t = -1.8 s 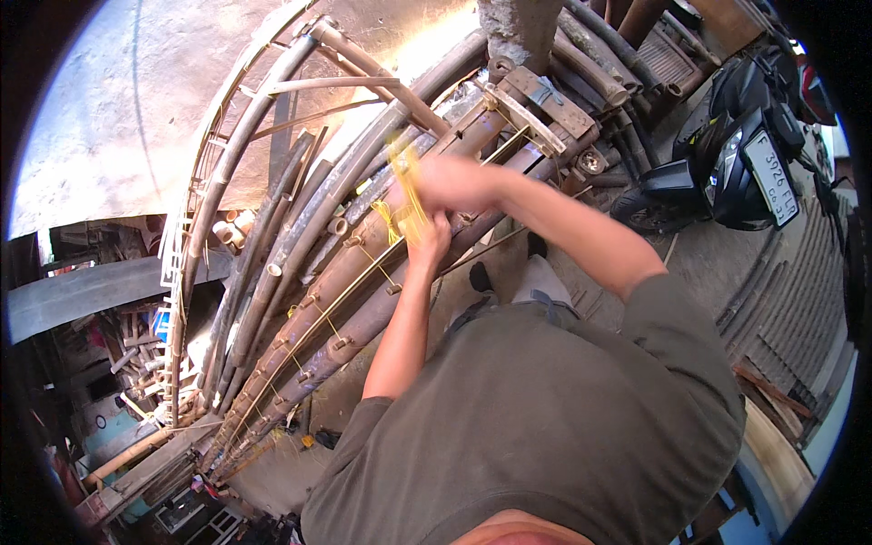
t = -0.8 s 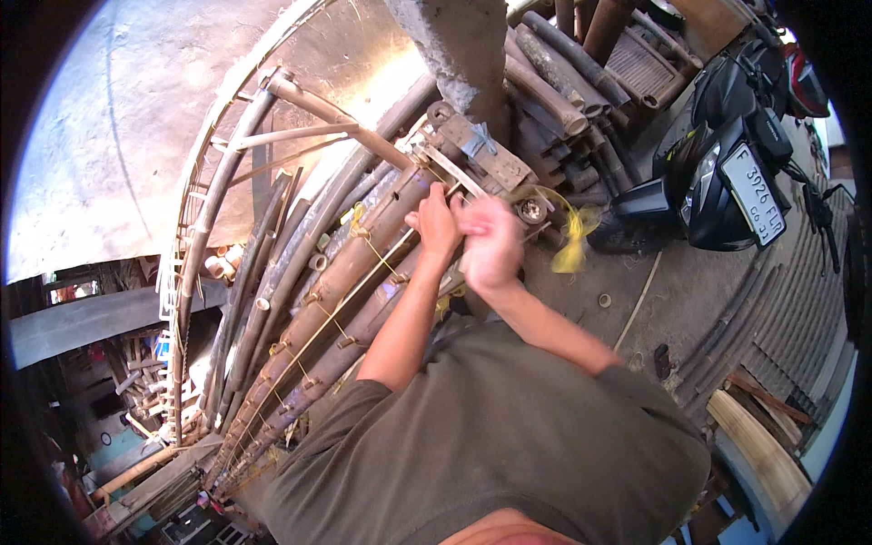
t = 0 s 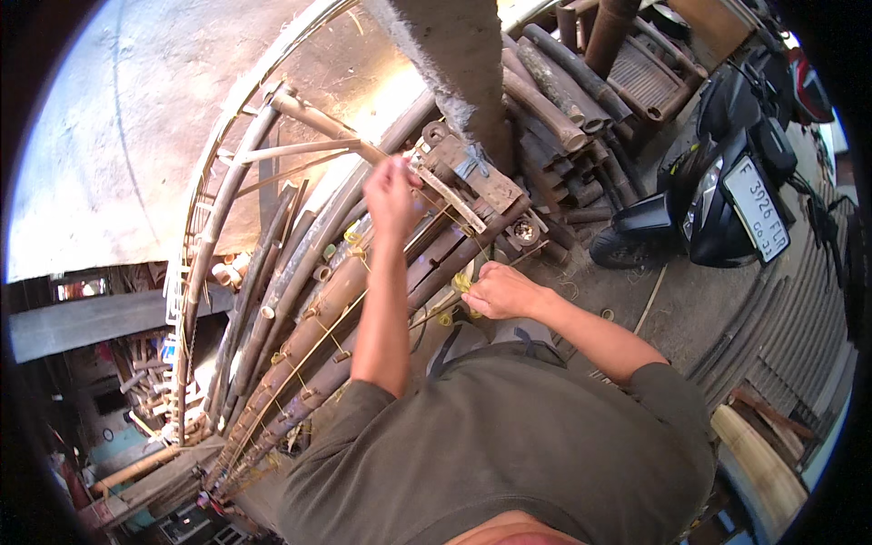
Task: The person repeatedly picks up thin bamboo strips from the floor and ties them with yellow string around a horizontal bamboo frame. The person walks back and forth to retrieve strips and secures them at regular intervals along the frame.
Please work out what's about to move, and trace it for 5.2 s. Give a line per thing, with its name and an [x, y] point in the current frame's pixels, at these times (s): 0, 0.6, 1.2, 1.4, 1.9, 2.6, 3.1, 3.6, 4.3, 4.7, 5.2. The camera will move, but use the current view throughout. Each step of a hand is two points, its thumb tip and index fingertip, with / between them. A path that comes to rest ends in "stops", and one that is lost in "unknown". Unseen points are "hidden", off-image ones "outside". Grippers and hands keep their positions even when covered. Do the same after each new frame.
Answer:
yellow string bundle: hidden hidden [226, 318] [341, 394] [493, 335] hidden hidden hidden hidden hidden hidden
yellow string bundle: hidden hidden hidden hidden hidden [196, 370] [329, 425] [375, 391] hidden hidden hidden
yellow string bundle: hidden hidden hidden hidden hidden hidden hidden hidden [241, 393] [309, 444] hidden
left hand: [402, 161]/[414, 162] [303, 277]/[304, 275] [335, 323]/[340, 317] [332, 331]/[336, 324] [311, 273]/[314, 270] [306, 355]/[305, 345] [288, 355]/[295, 353] [269, 339]/[269, 328] [285, 389]/[288, 381] [254, 367]/[262, 364] [253, 390]/[251, 380]
right hand: [469, 298]/[489, 301] [380, 367]/[377, 364] [283, 299]/[298, 303] [326, 381]/[340, 376] [490, 332]/[478, 336] [252, 368]/[260, 357] [322, 421]/[335, 419] [354, 407]/[341, 405] [248, 405]/[264, 401] [300, 439]/[316, 437] [287, 448]/[289, 444]

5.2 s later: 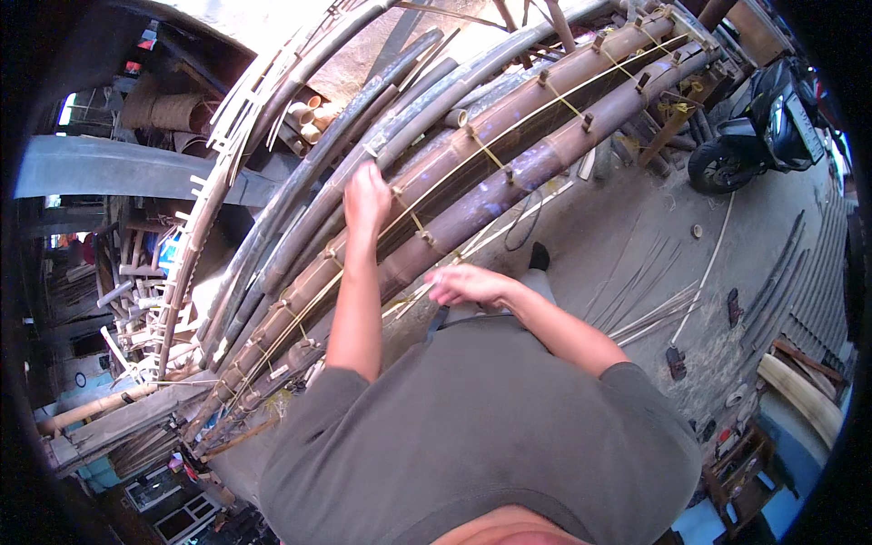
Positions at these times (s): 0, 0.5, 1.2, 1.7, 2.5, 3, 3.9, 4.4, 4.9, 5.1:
yellow string bundle: hidden [335, 236] [335, 236] [370, 147] hidden hidden hidden hidden hidden hidden
yellow string bundle: hidden hidden [440, 344] [443, 309] hidden hidden hidden hidden hidden hidden
yellow string bundle: hidden hidden hidden hidden hidden hidden [282, 326] [298, 378] [310, 383] hidden
yellow string bundle: hidden hidden hidden hidden hidden hidden hidden [264, 358] [272, 256] [287, 269]
left hand: [394, 166]/[386, 160] [409, 204]/[407, 200] [404, 210]/[404, 210] [378, 158]/[380, 154] [350, 263]/[346, 257] [331, 258]/[338, 256] [314, 317]/[312, 307] [300, 314]/[306, 309] [285, 257]/[289, 255] [259, 292]/[262, 284]
right hand: [442, 272]/[432, 278] [365, 179]/[386, 179] [439, 328]/[459, 321] [445, 308]/[439, 292] [289, 264]/[310, 247] [356, 346]/[373, 344] [289, 341]/[288, 344] [291, 366]/[307, 366] [317, 379]/[320, 372] [301, 396]/[298, 389]

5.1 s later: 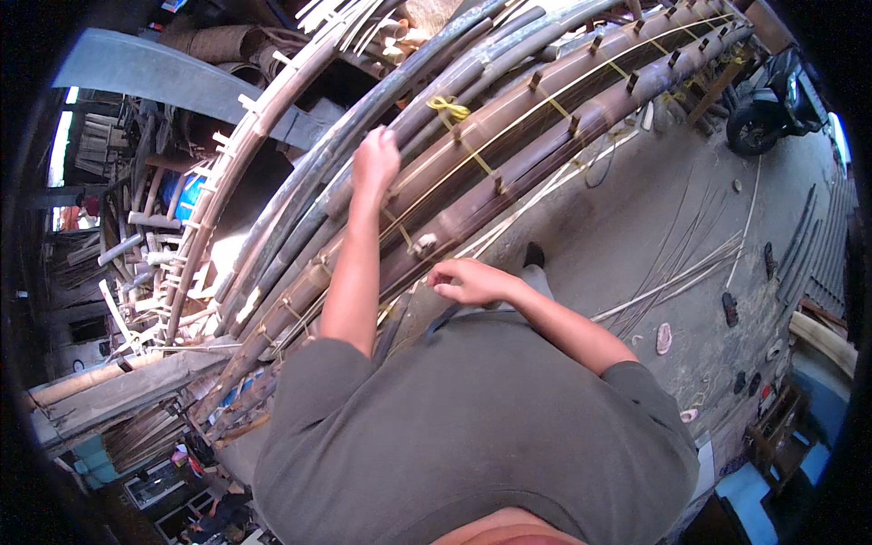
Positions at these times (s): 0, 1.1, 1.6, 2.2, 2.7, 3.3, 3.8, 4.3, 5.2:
yellow string bundle: hidden hidden hidden [254, 277] [332, 350] [358, 349] hidden hidden hidden
yellow string bundle: hidden hidden hidden [279, 322] [297, 215] [313, 247] [313, 247] [313, 247] hidden
yellow string bundle: hidden hidden hidden hidden hidden [260, 294] [310, 384] hidden hidden
yellow string bundle: hidden hidden hidden hidden hidden [271, 318] [271, 318] [279, 245] hidden
left hand: [398, 134]/[394, 133] [355, 168]/[367, 171] [327, 232]/[324, 224] [342, 274]/[350, 269] [314, 214]/[318, 211] [321, 318]/[318, 305] [309, 312]/[314, 309] [284, 255]/[280, 245] [284, 345]/[288, 339]
right hand: [443, 283]/[434, 274] [406, 309]/[432, 307] [381, 308]/[373, 321] [286, 273]/[307, 282] [361, 350]/[372, 343] [285, 323]/[288, 332] [310, 371]/[327, 370] [317, 377]/[320, 369] [255, 364]/[271, 367]

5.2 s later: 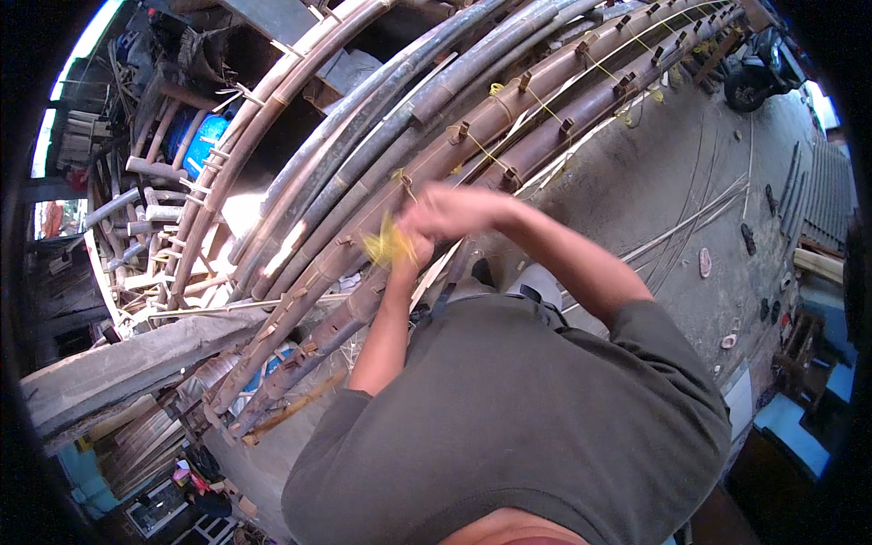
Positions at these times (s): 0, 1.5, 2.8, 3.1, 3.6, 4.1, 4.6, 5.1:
long thin bamboo strip: hidden [826, 221] [670, 234] [673, 237] [788, 204] [755, 51] [648, 18] [710, 10]
left hand: [431, 211]/[429, 208] [689, 154]/[681, 143] [593, 170]/[584, 165] [610, 182]/[598, 184] [684, 163]/[674, 162] [723, 86]/[715, 90] [613, 42]/[600, 51] [708, 4]/outside

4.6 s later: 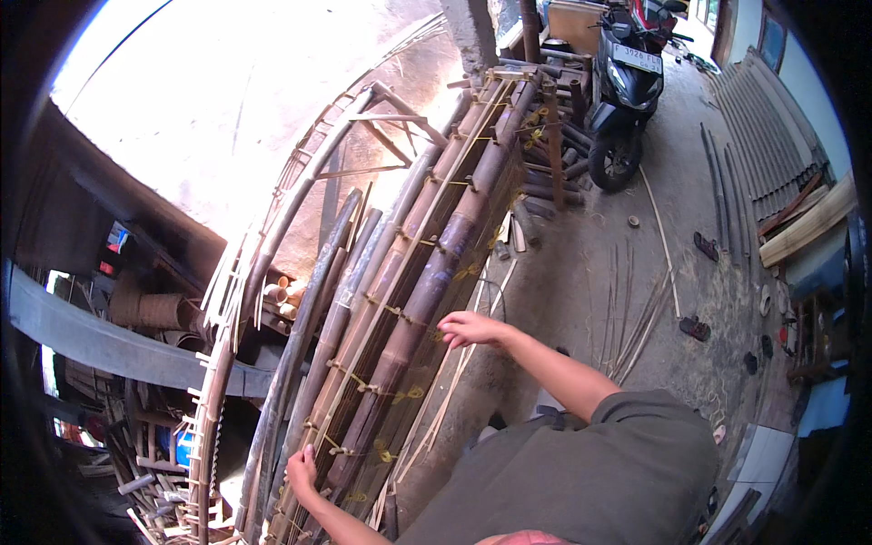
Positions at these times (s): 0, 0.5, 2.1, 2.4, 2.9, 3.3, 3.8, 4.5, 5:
long thin bamboo strip: [375, 311] [433, 211] [464, 187] stops
yellow string bundle: hidden hidden [473, 113] [517, 143] [543, 130] hidden hidden hidden hidden
yellow string bundle: hidden hidden hidden hidden hidden [465, 101] [570, 130] [562, 132] [556, 133]
left hand: [308, 447]/[306, 458] [414, 220]/[402, 220] [494, 119]/[492, 125] [486, 104]/[487, 109] [473, 101]/[472, 108] [510, 105]/[506, 107] [506, 92]/[507, 98] [439, 117]/[434, 123] [471, 153]/[468, 162]
right hand: [445, 324]/[442, 328] [586, 254]/[581, 260] [467, 106]/[475, 113] [526, 136]/[533, 139] [539, 112]/[536, 119] [490, 74]/[490, 84] [548, 97]/[556, 101] [525, 159]/[524, 163] [430, 134]/[436, 141]

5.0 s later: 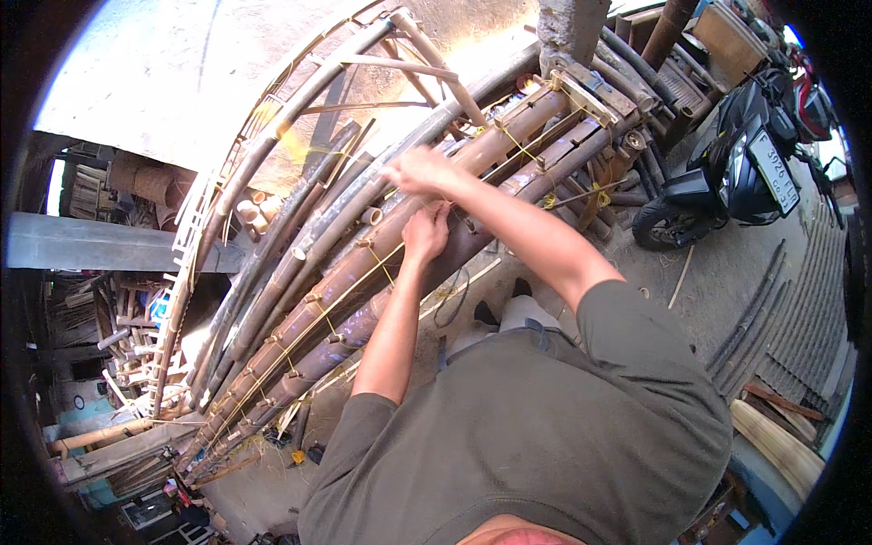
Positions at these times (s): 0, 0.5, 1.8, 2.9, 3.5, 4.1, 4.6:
yellow string bundle: [322, 161] [452, 293] hidden hidden hidden hidden hidden
yellow string bundle: hidden hidden [412, 363] [452, 320] hidden hidden hidden
yellow string bundle: hidden hidden hidden [277, 334] [291, 238] hidden hidden
left hand: [444, 208]/[442, 209] [424, 179]/[431, 182] [378, 260]/[382, 260] [332, 303]/[334, 295] [288, 262]/[297, 262] [293, 348]/[294, 340] [291, 346]/[295, 340]
right hand: [384, 179]/[400, 177] [457, 289]/[474, 291] [396, 347]/[410, 342] [290, 298]/[306, 287] [344, 376]/[360, 378] [314, 364]/[306, 364] [266, 370]/[281, 374]

